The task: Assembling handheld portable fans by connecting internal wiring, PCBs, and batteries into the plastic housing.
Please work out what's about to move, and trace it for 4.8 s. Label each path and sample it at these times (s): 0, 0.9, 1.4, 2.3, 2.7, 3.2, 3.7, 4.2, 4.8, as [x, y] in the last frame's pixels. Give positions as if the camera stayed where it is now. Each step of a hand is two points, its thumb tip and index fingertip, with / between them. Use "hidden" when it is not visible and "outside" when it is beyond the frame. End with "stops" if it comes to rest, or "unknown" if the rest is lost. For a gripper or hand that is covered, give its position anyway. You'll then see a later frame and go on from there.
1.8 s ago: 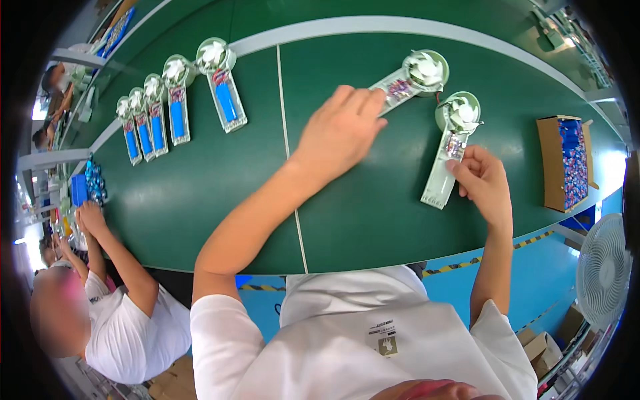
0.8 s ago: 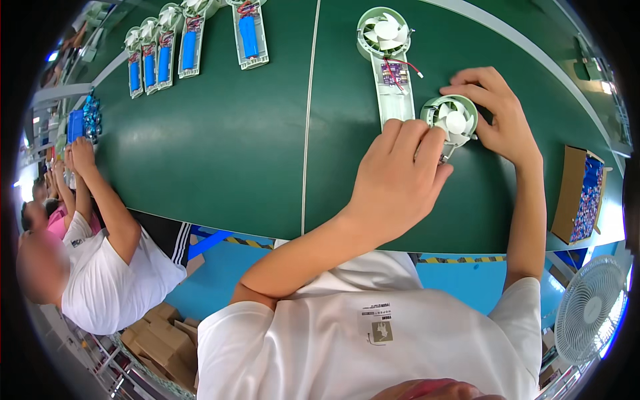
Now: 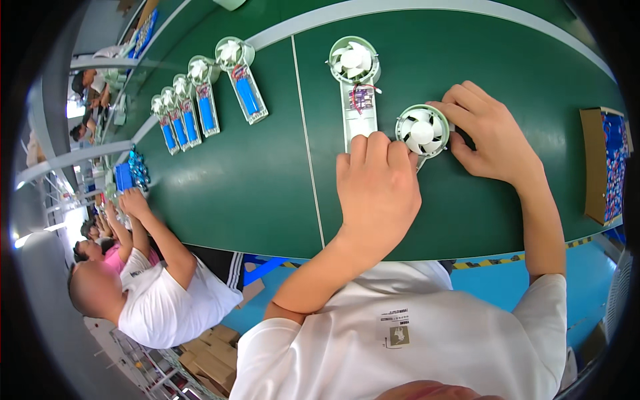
pale green handheld fan housing: [412, 160] [382, 155] [380, 153] [411, 170] [427, 183] [420, 177] [430, 177] [445, 171] [451, 166]
left hand: [406, 161]/[399, 163] [383, 158]/[378, 144] [383, 154]/[378, 151] [404, 198]/[405, 195] [413, 197]/[410, 189] [414, 208]/[413, 202] [419, 211]/[409, 199] [418, 203]/[404, 192] [424, 204]/[405, 212]
right hand: [464, 132]/[436, 109] [443, 131]/[427, 115] [438, 129]/[423, 115] [438, 194]/[439, 182] [433, 208]/[434, 197] [428, 197]/[424, 202] [439, 195]/[433, 200] [455, 171]/[451, 176] [453, 173]/[453, 176]

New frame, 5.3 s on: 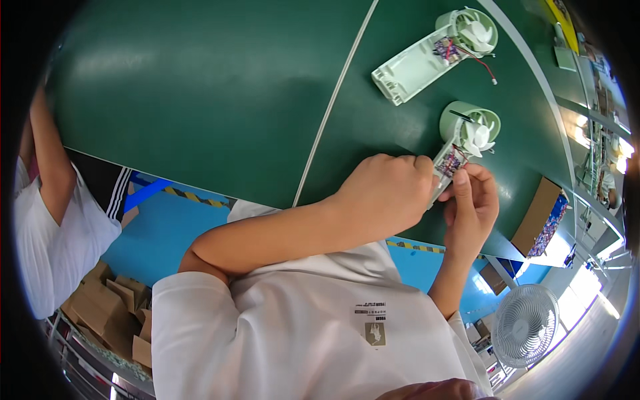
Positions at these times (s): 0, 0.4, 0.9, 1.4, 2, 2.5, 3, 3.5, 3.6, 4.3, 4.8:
pale green handheld fan housing: [453, 159] [449, 159] [449, 155] [448, 158] [450, 158] [451, 156] [446, 121] [425, 112] [435, 114] stops
left hand: [430, 186]/[410, 187] [423, 199]/[405, 182] [432, 179]/[436, 171] [433, 181]/[421, 155] [433, 179]/[413, 176] [435, 177]/[416, 176] [427, 175]/[395, 169] [389, 162]/[383, 150] [388, 148]/[388, 135] [424, 193]/[439, 169] [418, 172]/[426, 165]
right hand: [467, 169]/[465, 172] [473, 181]/[466, 182] [453, 175]/[443, 173] [458, 171]/[454, 166] [453, 163]/[462, 162] [450, 166]/[456, 160] [562, 221]/[565, 218] [570, 226]/[569, 221] [571, 225]/[567, 214] [450, 204]/[450, 137] [431, 179]/[431, 146]

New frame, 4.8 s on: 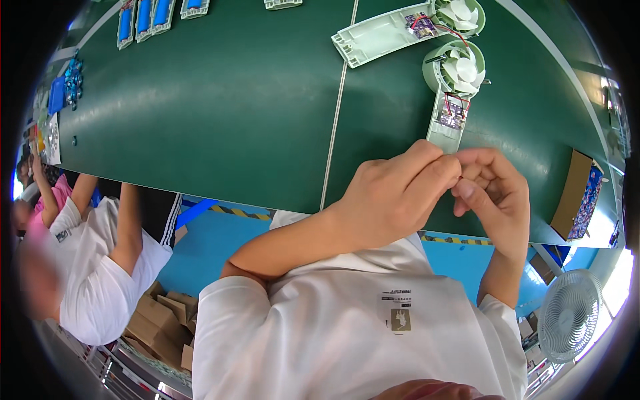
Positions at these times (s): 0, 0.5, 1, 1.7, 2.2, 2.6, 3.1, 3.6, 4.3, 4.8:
pale green handheld fan housing: [451, 112] [462, 130] [463, 125] [455, 118] [452, 122] [459, 121] [469, 144] [469, 151] stops
blue cylindrical battery with lead: hidden [514, 175] [511, 156] [511, 150] [510, 152] [497, 164] [481, 179] [476, 188] [465, 177] [460, 179]
left hand: [443, 177]/[449, 169] [456, 191]/[436, 129] [452, 183]/[433, 123] [447, 180]/[426, 117] [447, 183]/[426, 118] [451, 189]/[434, 122] [447, 216]/[458, 152] [444, 221]/[458, 152] [434, 227]/[460, 151] [435, 226]/[460, 151]
right hand: [458, 182]/[455, 147] [489, 164]/[491, 158] [484, 151]/[484, 142] [477, 142]/[477, 135] [474, 142]/[477, 135] [467, 134]/[475, 135] [486, 188]/[488, 160] [469, 194]/[483, 167] [462, 181]/[478, 164] [454, 185]/[471, 167]

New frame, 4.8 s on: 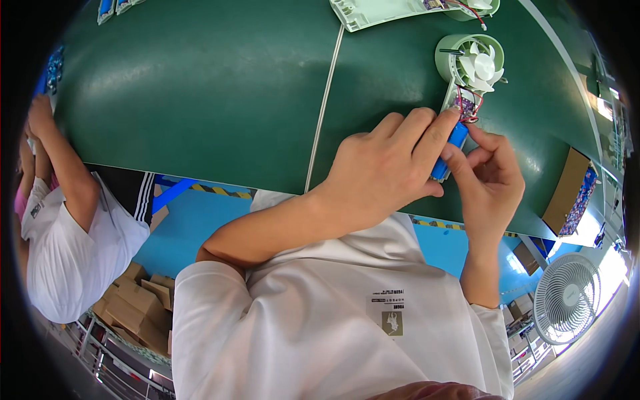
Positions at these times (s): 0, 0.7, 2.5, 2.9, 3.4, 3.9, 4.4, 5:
pale green handheld fan housing: [416, 5] [416, 5] [416, 5] [450, 49] [460, 75] [458, 83] stops
blue cylindrical battery with lead: [449, 151] [437, 145] hidden hidden hidden hidden hidden hidden
left hand: [424, 194]/[451, 114] [473, 113]/[451, 119] unknown
right hand: [444, 150]/[462, 134] [443, 141]/[461, 109] [446, 64]/[441, 60] [474, 52]/[465, 66] [477, 92]/[464, 94] [490, 100]/[484, 93] [479, 91]/[478, 82] [483, 79]/[477, 73]

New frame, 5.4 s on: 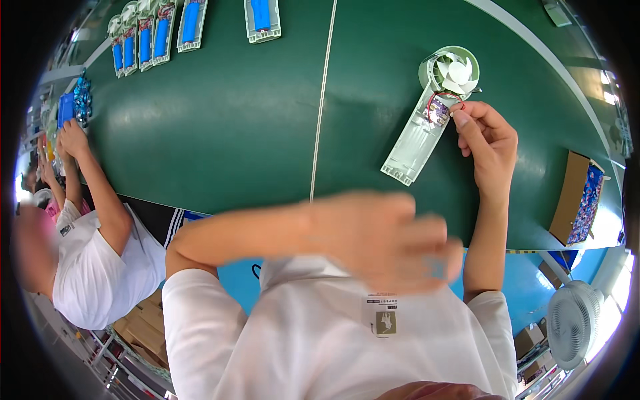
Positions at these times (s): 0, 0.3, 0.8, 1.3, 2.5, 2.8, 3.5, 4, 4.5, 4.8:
left hand: [425, 257]/[432, 259] outside [431, 145]/[407, 123] [430, 136]/[406, 134] [437, 142]/[418, 119] [427, 127]/[412, 124] [424, 136]/[398, 130] [422, 137]/[397, 128] [417, 135]/[394, 131] [428, 154]/[399, 155]
right hand: [457, 114]/[452, 109] [448, 108]/[442, 104] [451, 118]/[449, 108] [456, 124]/[458, 119] [462, 123]/[452, 128] [445, 114]/[438, 117] [443, 105]/[445, 93] [438, 104]/[437, 91] [444, 116]/[438, 99] [603, 188]/[609, 195]

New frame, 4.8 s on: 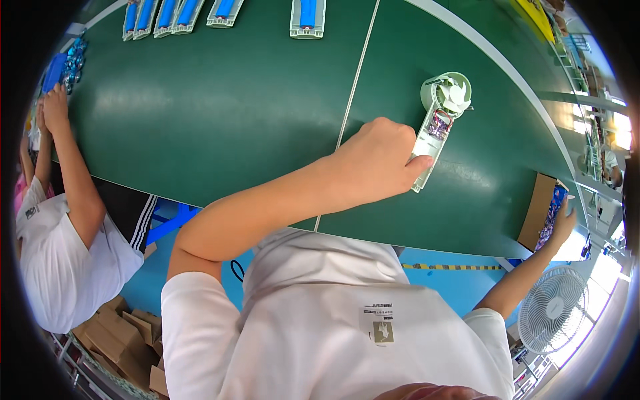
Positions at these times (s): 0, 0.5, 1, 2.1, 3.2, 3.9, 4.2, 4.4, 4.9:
pale green handheld fan housing: [437, 127] [424, 107] [430, 103] [430, 103] [432, 115] [433, 113] [430, 108] [434, 109] [427, 114]
blue cylindrical battery with lead: hidden [562, 211] hidden [463, 150] [465, 142] [465, 146] [459, 156] [432, 156] [441, 159]
left hand: [425, 164]/[397, 164] [417, 137]/[385, 130] [431, 152]/[449, 125] [423, 146]/[434, 137] [417, 146]/[399, 139] [414, 148]/[403, 141] [421, 149]/[406, 136] [414, 152]/[408, 144] [419, 164]/[402, 126]
right hand: [566, 199]/[572, 205] [579, 210]/[578, 205] [479, 130]/[444, 85] [443, 150]/[440, 142] [445, 129]/[448, 123] [448, 130]/[450, 125] [442, 129]/[443, 122] [439, 138]/[440, 126] [442, 157]/[447, 132]

